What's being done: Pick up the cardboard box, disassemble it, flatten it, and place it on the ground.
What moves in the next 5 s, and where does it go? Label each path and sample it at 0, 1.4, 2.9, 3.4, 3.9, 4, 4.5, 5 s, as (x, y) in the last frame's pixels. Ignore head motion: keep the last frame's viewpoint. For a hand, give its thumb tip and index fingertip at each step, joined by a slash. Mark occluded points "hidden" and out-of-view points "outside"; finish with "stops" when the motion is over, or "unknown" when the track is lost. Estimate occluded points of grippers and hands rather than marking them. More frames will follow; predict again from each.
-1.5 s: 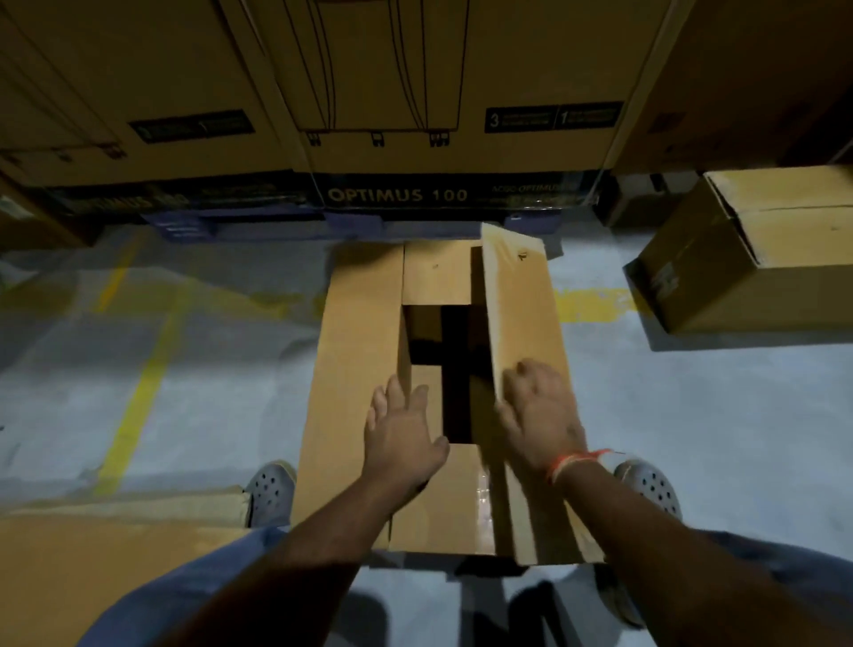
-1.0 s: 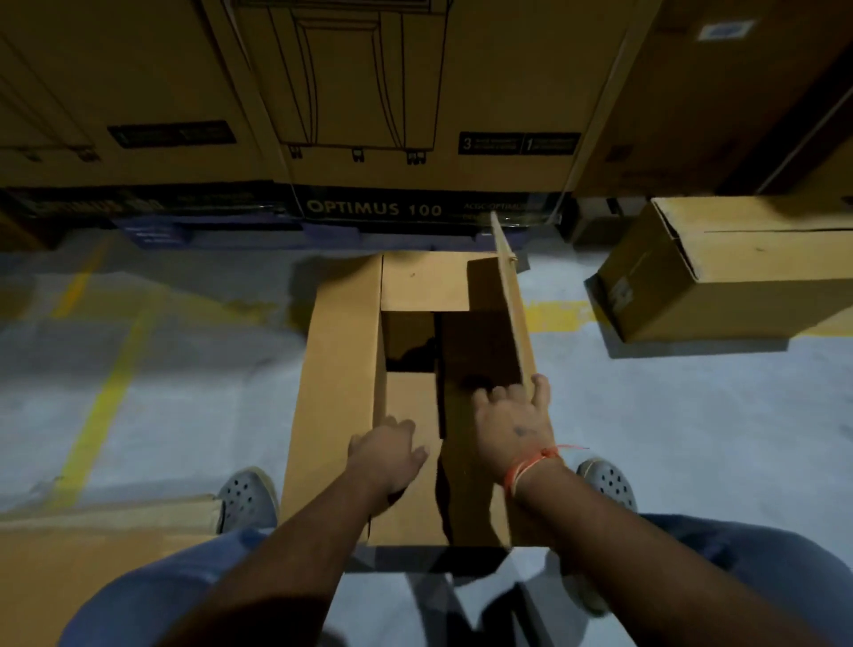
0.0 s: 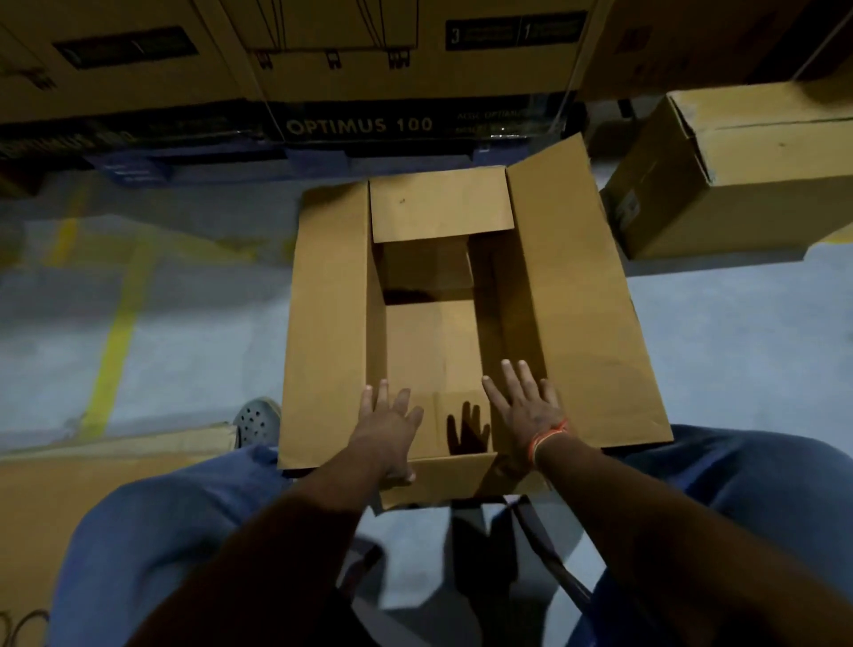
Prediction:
brown Crompton cardboard box: (453, 334) (444, 279) (489, 279) (484, 281) (506, 291) (504, 284) (467, 260) (458, 317)
left hand: (411, 475)/(416, 406) (416, 197)/(375, 152) (333, 276)/(330, 299) (315, 262)/(316, 281) (342, 278)/(342, 297) (340, 268)/(341, 288) (308, 251)/(314, 276) (320, 280)/(319, 293)
right hand: (516, 454)/(489, 372) (447, 208)/(465, 143) (402, 450)/(405, 408) (392, 419)/(411, 399) (428, 385)/(436, 347) (421, 343)/(431, 299) (410, 297)/(422, 266) (536, 323)/(548, 280)

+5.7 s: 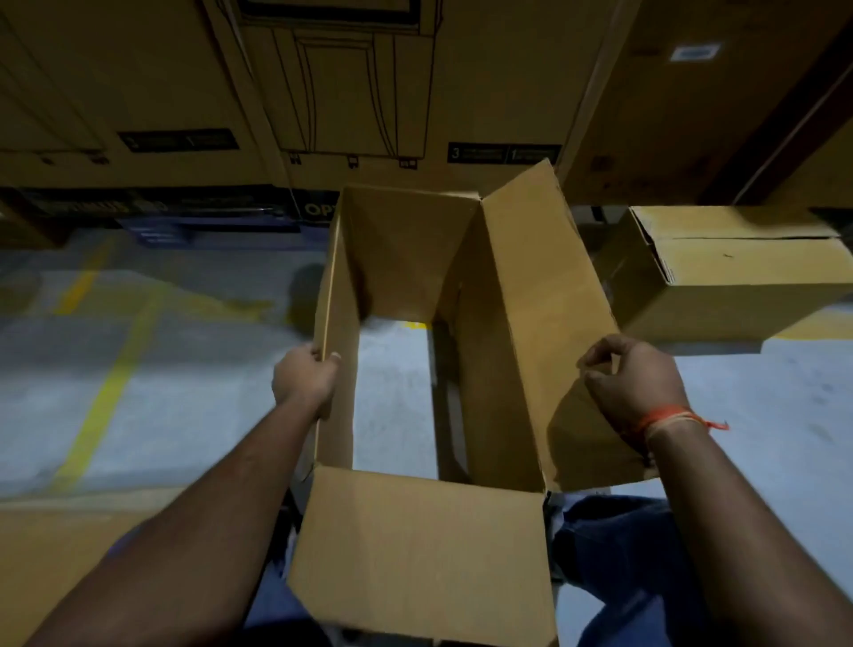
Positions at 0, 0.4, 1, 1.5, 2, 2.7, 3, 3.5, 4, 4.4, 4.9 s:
brown Crompton cardboard box: (453, 394) (428, 391) (424, 373) (436, 377) (417, 399) (445, 371) (434, 360) (418, 433) (429, 433) stops
left hand: (333, 352)/(327, 357) (310, 451)/(296, 436) (364, 459)/(370, 443) (371, 407)/(390, 406) (414, 396)/(421, 389) (443, 414)/(438, 379) (379, 427)/(380, 383) (346, 458)/(348, 437) (337, 461)/(311, 454) (351, 431)/(324, 425) (347, 428)/(319, 423)
right hand: (589, 373)/(587, 366) (587, 416)/(569, 399) (603, 475)/(558, 433) (583, 518)/(537, 447) (463, 593)/(455, 497) (452, 518)/(486, 437) (409, 564)/(425, 465) (460, 503)/(479, 458) (495, 449)/(509, 437) (510, 431)/(528, 421) (516, 441)/(539, 440)

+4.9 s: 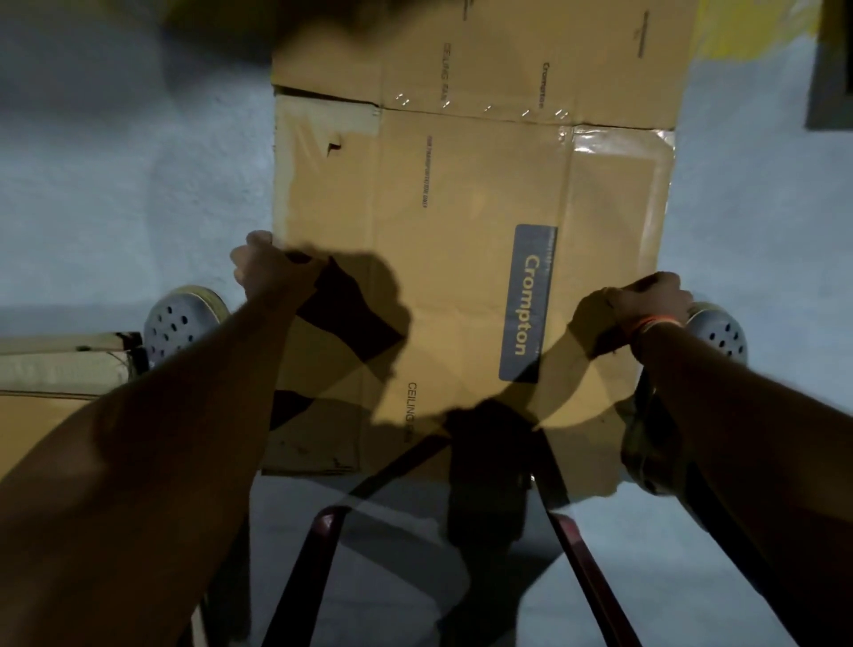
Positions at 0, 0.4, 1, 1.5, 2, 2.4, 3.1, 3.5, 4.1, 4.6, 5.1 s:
brown Crompton cardboard box: (460, 233) (468, 218) (342, 204) (59, 266) outside outside stops
left hand: (322, 255)/(274, 244) (312, 265)/(283, 251) outside/(7, 182) outside outside outside unknown
right hand: (609, 290)/(647, 288) (613, 287)/(650, 290) (509, 230)/(529, 216) (9, 277)/(26, 257) outside outside outside outside outside outside outside

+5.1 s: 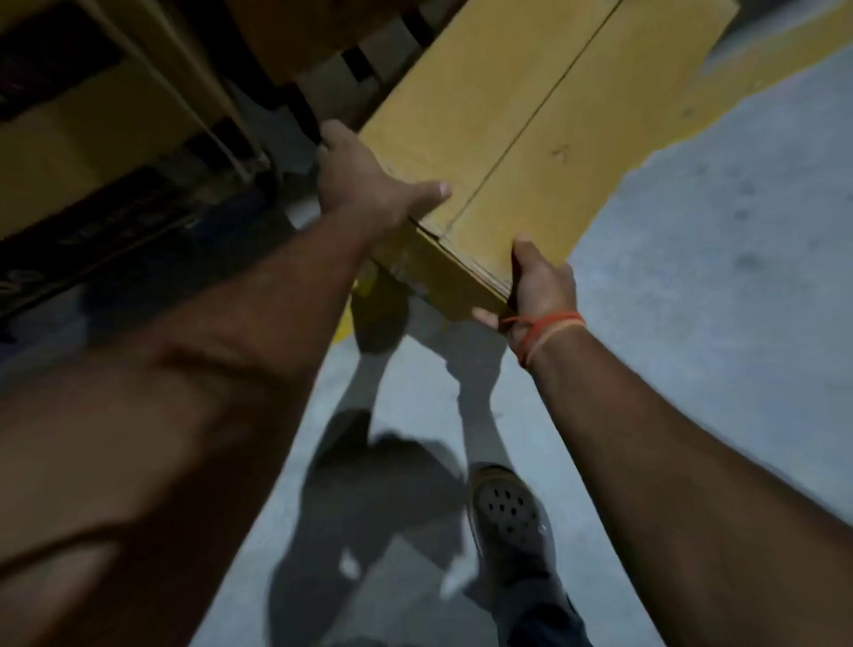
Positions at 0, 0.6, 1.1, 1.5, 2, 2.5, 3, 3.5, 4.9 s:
tan cardboard box with white label: (526, 133) (234, 485) outside outside outside (250, 611) outside outside outside
left hand: (450, 177)/(340, 145) outside outside outside outside outside outside outside outside
right hand: (512, 236)/(521, 252) outside/(330, 637) outside outside outside outside/(367, 645) outside outside/(339, 621) outside

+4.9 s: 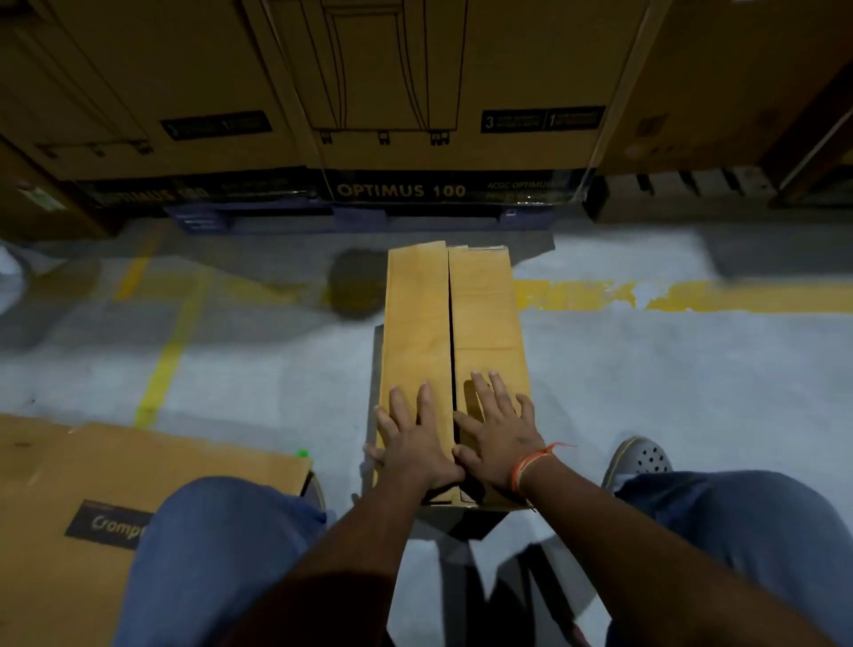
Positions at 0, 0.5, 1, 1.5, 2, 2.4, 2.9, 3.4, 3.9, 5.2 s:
tan cardboard box with white label: (450, 371) (453, 386) (456, 378) (452, 376) (450, 381) (454, 406) (453, 386) (461, 427) (477, 423) (458, 364)
left hand: (464, 468)/(425, 382) (368, 403)/(348, 357) (365, 424)/(313, 386) (429, 426)/(396, 384) (435, 458)/(408, 430) (426, 536)/(407, 451) (431, 518)/(417, 456) (434, 546)/(410, 519) (436, 436)/(419, 377) (419, 373)/(395, 326)
right hand: (456, 445)/(455, 412) (538, 400)/(540, 373) (590, 419)/(602, 393) (485, 439)/(513, 388) (501, 453)/(511, 381) (505, 519)/(503, 418) (486, 519)/(495, 437) (532, 564)/(518, 520) (485, 465)/(492, 397) (475, 298)/(471, 261)

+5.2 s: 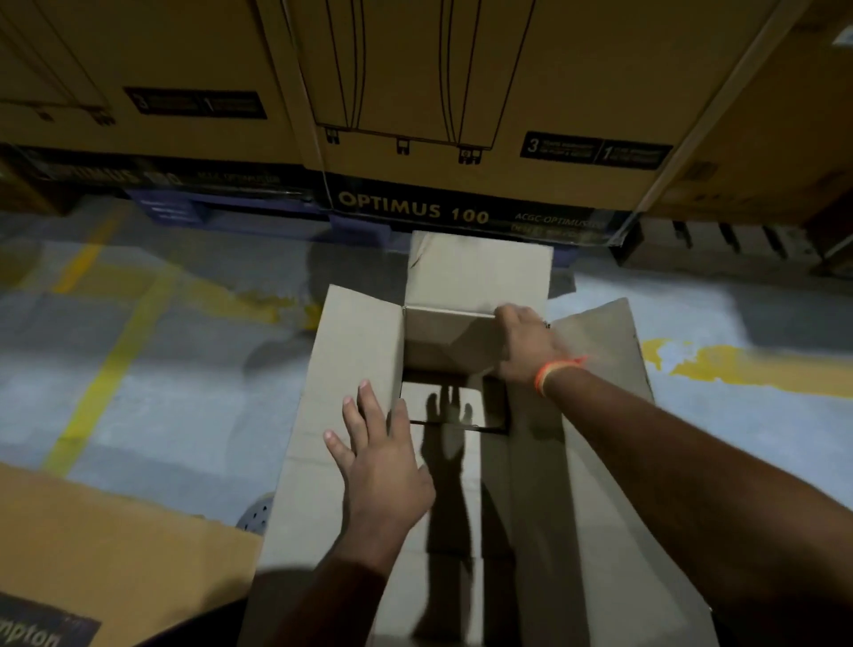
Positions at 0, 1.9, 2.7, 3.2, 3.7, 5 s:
tan cardboard box with white label: (473, 454) (596, 473) (612, 462) (570, 447) (569, 489) (554, 549)
left hand: (422, 461)/(397, 395) (395, 437)/(391, 428) (416, 420)/(415, 408) (395, 401)/(393, 391) (407, 430)/(399, 413) (415, 611)/(420, 592)
right hand: (500, 366)/(499, 317) (478, 610)/(465, 552) (478, 471)/(500, 401) (462, 484)/(472, 444) (666, 598)/(661, 511) outside/(789, 530)

